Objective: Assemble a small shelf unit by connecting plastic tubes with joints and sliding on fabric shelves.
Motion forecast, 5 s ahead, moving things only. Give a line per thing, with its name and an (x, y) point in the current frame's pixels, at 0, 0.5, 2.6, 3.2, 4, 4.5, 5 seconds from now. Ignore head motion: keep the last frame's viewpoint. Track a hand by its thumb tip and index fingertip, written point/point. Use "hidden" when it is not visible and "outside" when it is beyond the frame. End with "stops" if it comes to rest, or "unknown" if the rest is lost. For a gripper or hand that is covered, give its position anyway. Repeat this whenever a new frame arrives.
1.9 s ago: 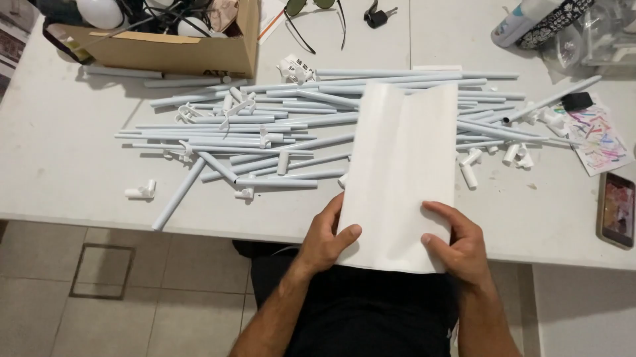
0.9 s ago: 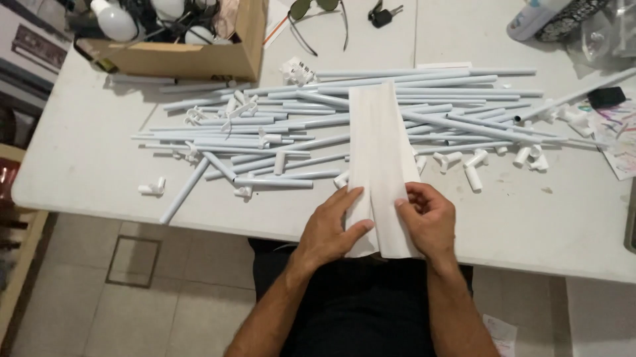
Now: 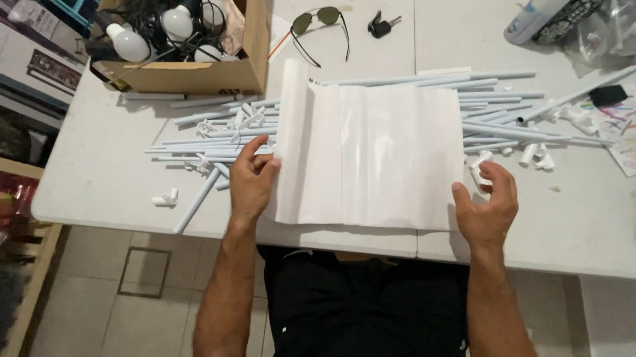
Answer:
white fabric shelf sheet: (316, 151) (360, 145) (339, 147) stops
thin pale blue tube: hidden hidden hidden hidden (493, 134) outside (623, 200)
left hand: (276, 163)/(265, 138) (313, 156)/(308, 130) unknown
right hand: (458, 184)/(481, 166) (406, 179)/(412, 160) (533, 153)/(557, 128) (449, 212)/(464, 199) (503, 133)/(495, 131) outside (554, 207)/(546, 208)

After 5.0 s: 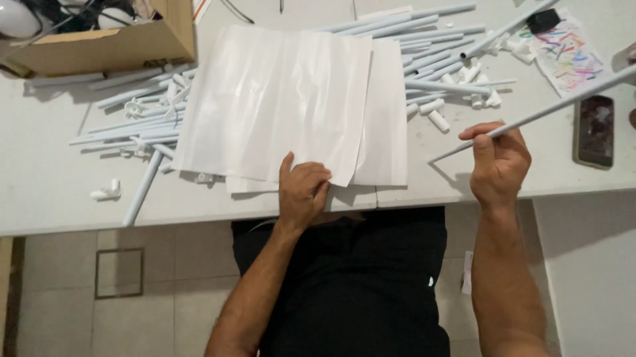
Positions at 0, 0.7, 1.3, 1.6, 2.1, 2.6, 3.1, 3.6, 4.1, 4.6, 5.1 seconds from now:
white fabric shelf sheet: (278, 104) (262, 103) (254, 130) (256, 132) (251, 123) (289, 135) (263, 158) (261, 156) (260, 157) (260, 156) (255, 158)
thin pale blue tube: (542, 114) (416, 121) (384, 107) (386, 101) (386, 81) (434, 69) (344, 183) (408, 191) (406, 191) (414, 192) (416, 154)
left hand: (327, 181)/(328, 181) (270, 145)/(278, 144) (273, 226)/(272, 234) (240, 223)/(247, 206) (296, 236)/(280, 207) (224, 194)/(229, 188) (312, 190)/(312, 182) (275, 177)/(285, 171) (276, 174)/(284, 166) (276, 175)/(285, 165) (308, 174)/(298, 179)
right hand: (484, 132)/(478, 135) (405, 148)/(401, 141) (362, 139)/(371, 122) (365, 125)/(376, 112) (366, 123)/(368, 111) (392, 115)/(400, 122) (338, 193)/(340, 190) (406, 191)/(400, 184) (402, 194)/(397, 184) (406, 195)/(401, 185) (428, 147)/(429, 145)

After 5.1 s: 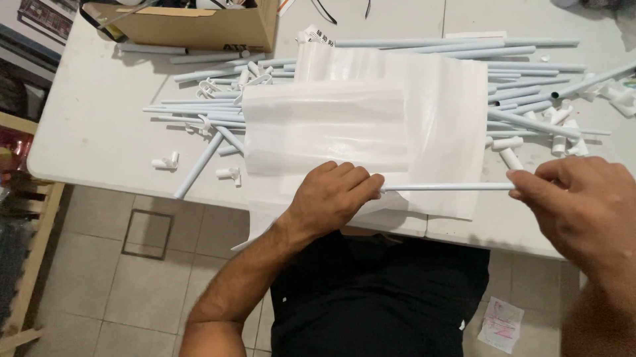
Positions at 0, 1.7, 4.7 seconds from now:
white fabric shelf sheet: (326, 154) (350, 150) (420, 113)
thin pale blue tube: (497, 186) (404, 145) (374, 175)
left hand: (382, 183)/(368, 186) (442, 150)/(446, 159) unknown
right hand: (514, 182)/(515, 179) (518, 157)/(520, 128) (410, 205)/(410, 196)

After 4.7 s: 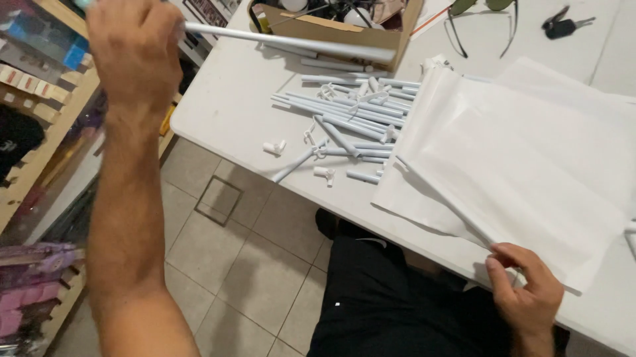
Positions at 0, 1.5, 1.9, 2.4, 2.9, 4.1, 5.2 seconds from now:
white fabric shelf sheet: (532, 169) (515, 152) (497, 206) (474, 196) (465, 200) (466, 206) (466, 208)
thin pale blue tube: (462, 215) (449, 202) (413, 243) (413, 234) (404, 250) stops
thin pale blue tube: hidden outside outside (575, 167) outside outside outside
right hand: (492, 256)/(495, 248) (624, 283)/(618, 279) outside (584, 227)/(600, 212) outside outside outside

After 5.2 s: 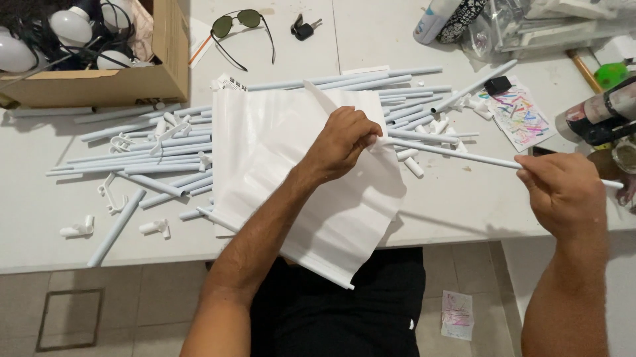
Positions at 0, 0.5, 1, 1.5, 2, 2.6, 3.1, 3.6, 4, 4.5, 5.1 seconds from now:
white fabric shelf sheet: (313, 193) (309, 189) (300, 178) (295, 179) (290, 176) (281, 174) (286, 177) (286, 177) (281, 186) (288, 179) (292, 165)
thin pale blue tube: (275, 248) (275, 248) (275, 248) (275, 248) (275, 248) (275, 248) (275, 248) (275, 248) (300, 260) (309, 250) (317, 223)
thin pale blue tube: (502, 163) (518, 167) (466, 170) (413, 149) (391, 121) (306, 101) (298, 110) stops
left hand: (369, 134)/(376, 140) (388, 135)/(392, 131) (382, 137)/(375, 136) (396, 137)/(392, 135) (409, 130)/(406, 125) (350, 91)/(362, 87) (328, 185)/(338, 166) (211, 237)/(204, 224) (231, 225)/(215, 209) (231, 202)/(219, 189) (254, 196)/(244, 182)
right hand: (521, 170)/(519, 159) (530, 173)/(529, 162) (480, 179)/(487, 179) (440, 160)/(445, 161) (477, 149)/(470, 147) (409, 181)/(410, 170) (415, 185)/(414, 180) (377, 263)/(386, 262) (363, 262)/(358, 258) (380, 212)/(374, 217) (443, 177)/(441, 170)

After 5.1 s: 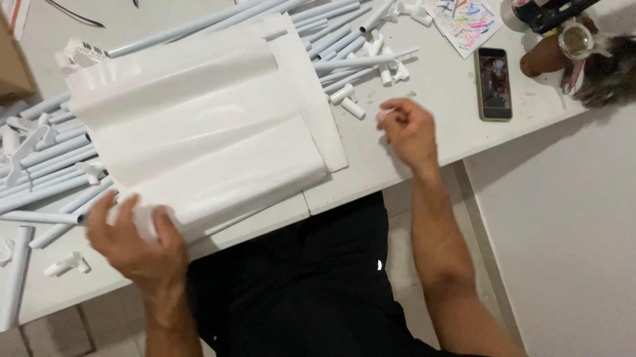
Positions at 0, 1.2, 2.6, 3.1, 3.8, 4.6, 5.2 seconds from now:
white fabric shelf sheet: (204, 144) (207, 140) (205, 153) (207, 146) (193, 164) (188, 167) (185, 166)
thin pale blue tube: (250, 210) (233, 216) (224, 219) (237, 212) (234, 212) (226, 214) (225, 215)
white plastic joint connector: hidden (423, 63) (332, 180) (341, 160) (354, 166) (346, 176) (344, 182)
left hand: (159, 204)/(137, 193) (241, 220)/(250, 216) (263, 201)/(264, 208) (255, 205)/(252, 208) (281, 194)/(278, 188) (290, 195)/(285, 192) (276, 197)/(283, 200)
right hand: (381, 115)/(378, 108) (424, 53)/(421, 55) (314, 187)/(315, 176) (329, 180)/(331, 171) (356, 167)/(349, 144) (337, 181)/(338, 171) (328, 188)/(331, 177)

